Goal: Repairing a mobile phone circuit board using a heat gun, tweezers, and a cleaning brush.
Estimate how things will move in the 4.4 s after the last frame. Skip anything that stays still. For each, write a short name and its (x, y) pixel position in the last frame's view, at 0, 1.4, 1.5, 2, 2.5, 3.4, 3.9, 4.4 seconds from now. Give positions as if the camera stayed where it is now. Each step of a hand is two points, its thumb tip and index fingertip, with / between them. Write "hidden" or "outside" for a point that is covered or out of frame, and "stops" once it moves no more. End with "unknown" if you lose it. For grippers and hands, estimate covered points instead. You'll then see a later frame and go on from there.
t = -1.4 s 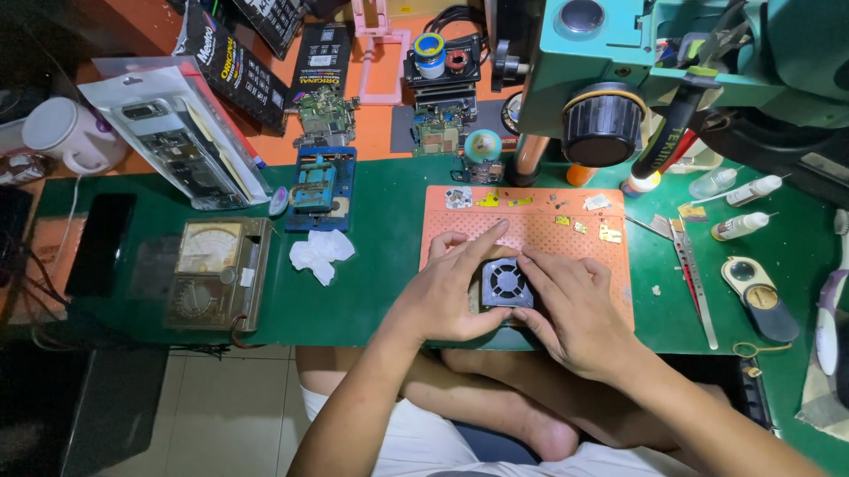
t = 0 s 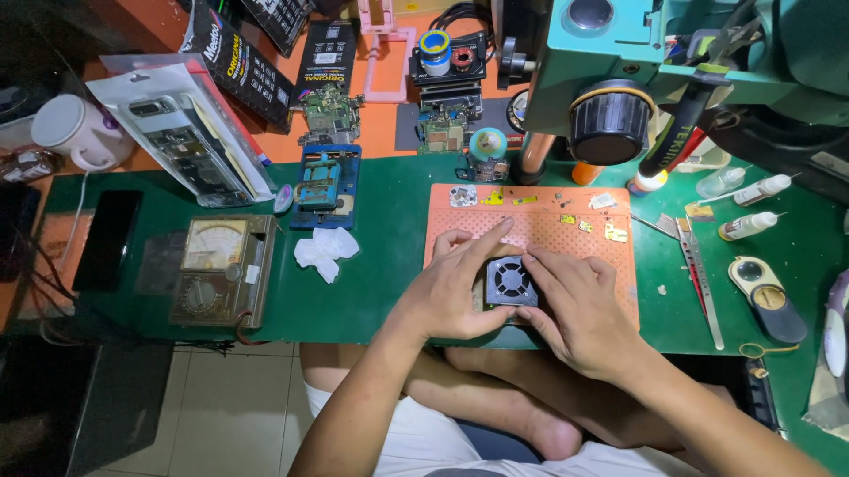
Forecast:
small black square cooling fan: (511, 281) (510, 281) (510, 280) (503, 262) (499, 269) (500, 271) (503, 275) (496, 272)
left hand: (511, 314)/(512, 221) (510, 315)/(513, 221) (509, 314)/(512, 222) (508, 296)/(491, 203) (499, 302)/(487, 203) (498, 305)/(502, 240) (487, 299)/(513, 242) (503, 303)/(511, 242)
right hand: (519, 309)/(524, 257) (518, 308)/(523, 255) (519, 309)/(523, 257) (526, 303)/(536, 250) (533, 324)/(542, 273) (534, 306)/(533, 294) (524, 320)/(515, 303) (519, 310)/(521, 277)

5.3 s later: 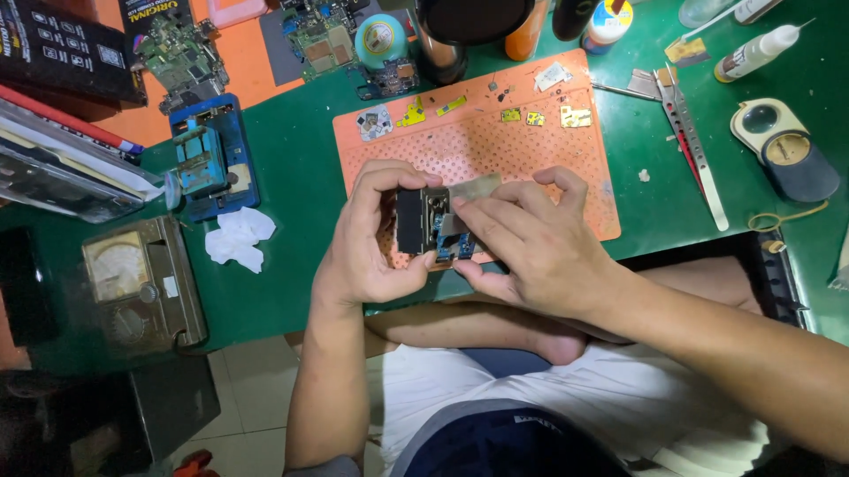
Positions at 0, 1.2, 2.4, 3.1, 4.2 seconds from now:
small blue phone circuit board: (455, 238) (460, 230) (456, 230) (458, 223) (470, 221)
left hand: (437, 251)/(420, 185) (437, 246)/(426, 180) (458, 256)/(442, 185) (464, 259)/(444, 184) (454, 245)/(436, 180)
right hand: (452, 259)/(457, 207) (458, 254)/(460, 204) (467, 245)/(463, 198) (459, 246)/(466, 195) (500, 219)/(471, 192)

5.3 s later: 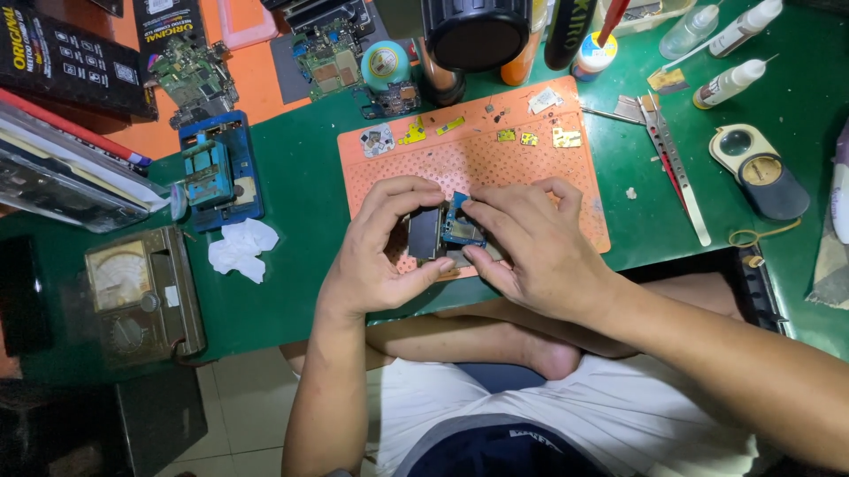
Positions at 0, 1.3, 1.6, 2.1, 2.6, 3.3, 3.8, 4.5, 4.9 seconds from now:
small blue phone circuit board: (462, 223) (460, 221) (461, 221) (457, 223) (458, 226) (468, 249) (470, 248) (459, 243) (464, 263)
left hand: (454, 260)/(442, 196) (457, 258)/(440, 188) (458, 259)/(439, 190) (454, 260)/(435, 193) (451, 269)/(423, 204) (448, 268)/(430, 210) (448, 267)/(441, 222) (450, 266)/(435, 208) (447, 265)/(433, 208)
right hand: (463, 248)/(463, 209) (462, 249)/(466, 214) (463, 254)/(467, 216) (462, 248)/(466, 218) (467, 251)/(463, 219) (489, 239)/(475, 235) (488, 239)/(479, 235) (467, 244)/(474, 227) (449, 294)/(463, 236)

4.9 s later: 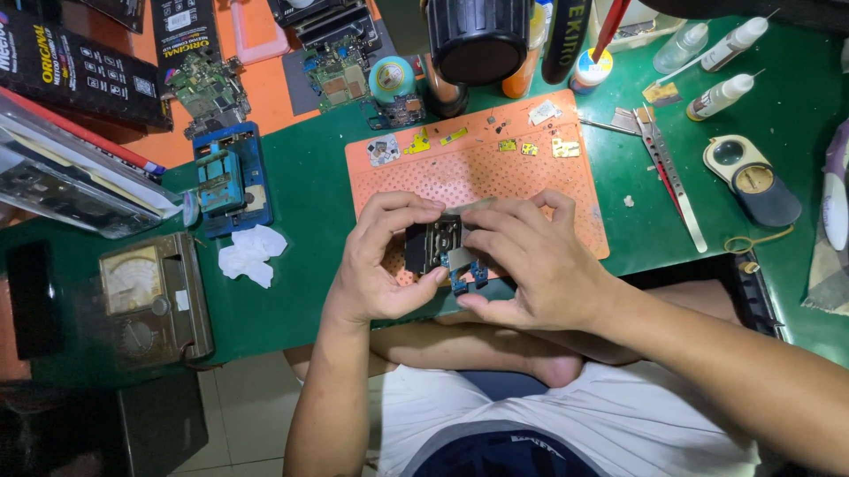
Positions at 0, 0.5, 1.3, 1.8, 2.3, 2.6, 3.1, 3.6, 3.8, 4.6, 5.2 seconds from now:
small blue phone circuit board: (466, 268) (471, 266) (472, 266) (471, 266) (471, 266) (472, 269) (476, 270) (475, 270) (474, 268) (472, 264) (476, 247)
left hand: (450, 269)/(436, 214) (448, 268)/(437, 213) (448, 268)/(437, 213) (448, 267)/(437, 214) (445, 268)/(446, 238) (444, 268)/(443, 247) (443, 271)/(440, 250) (442, 272)/(439, 252) (444, 271)/(441, 248) (444, 271)/(441, 250) (450, 269)/(441, 223)
right hand: (452, 298)/(465, 242) (458, 281)/(472, 240) (457, 284)/(473, 239) (457, 282)/(473, 241) (458, 285)/(472, 241) (459, 289)/(470, 244) (466, 290)/(492, 223) (464, 294)/(497, 208) (465, 287)/(491, 208) (468, 272)/(474, 220) (481, 247)/(472, 235)

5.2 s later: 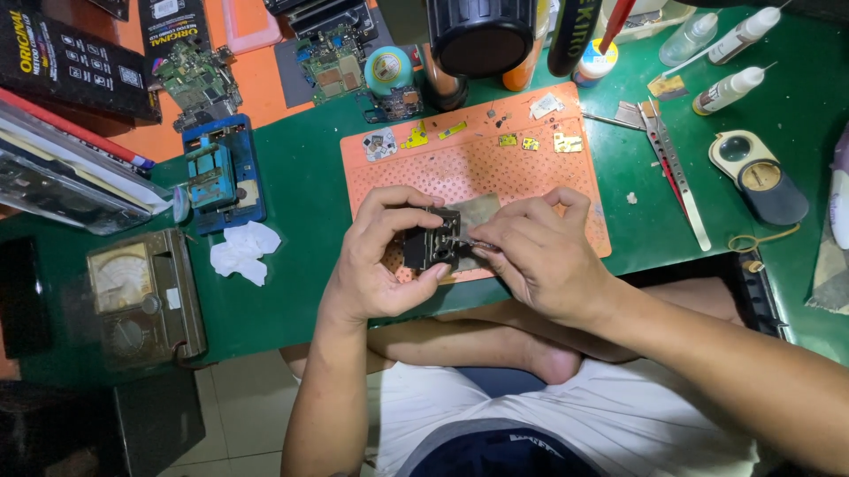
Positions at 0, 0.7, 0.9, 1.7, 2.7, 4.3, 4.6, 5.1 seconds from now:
small black square cooling fan: (431, 240) (433, 242) (432, 242) (433, 241) (312, 191) (284, 170) stops
small blue phone circuit board: (475, 245) (485, 238) (501, 250) (506, 242) (464, 243) (477, 242) (477, 242) (456, 246)
purple and white toothbrush: (841, 163) (841, 163) (841, 163) (841, 163) (841, 163) (841, 163) outside (846, 116)
left hand: (448, 268)/(439, 221) (451, 266)/(443, 218) (449, 268)/(442, 216) (456, 266)/(434, 208) (331, 211)/(243, 147) (303, 193)/(287, 133) (455, 259)/(427, 218) (444, 271)/(446, 208)
right hand: (480, 245)/(470, 233) (495, 231)/(499, 247) (513, 236)/(507, 265) (515, 222)/(509, 253) (484, 241)/(484, 221) (562, 204)/(570, 178) (831, 149)/outside outside

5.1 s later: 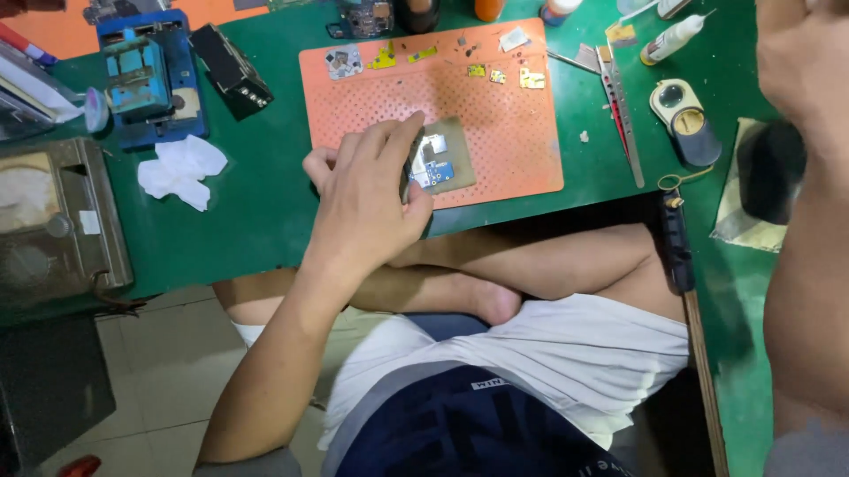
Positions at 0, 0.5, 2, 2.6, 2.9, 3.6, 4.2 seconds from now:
small blue phone circuit board: (430, 162) (400, 177) (394, 183) (394, 187) (390, 187) (389, 187) (389, 197)
purple and white toothbrush: (765, 65) (762, 49) (448, 186) (450, 199) (445, 201) (439, 190) (456, 192)
left hand: (414, 191)/(420, 124) (391, 209)/(399, 114) (410, 208)/(367, 128) (412, 211)/(364, 127) (410, 209)/(358, 127) (409, 212)/(354, 127) (403, 215)/(356, 129)
right hand: (806, 26)/(795, 28) (743, 77)/(750, 61) (483, 257)/(472, 196) (482, 266)/(469, 206) (480, 268)/(467, 205) (480, 257)/(463, 195) (516, 225)/(487, 187)

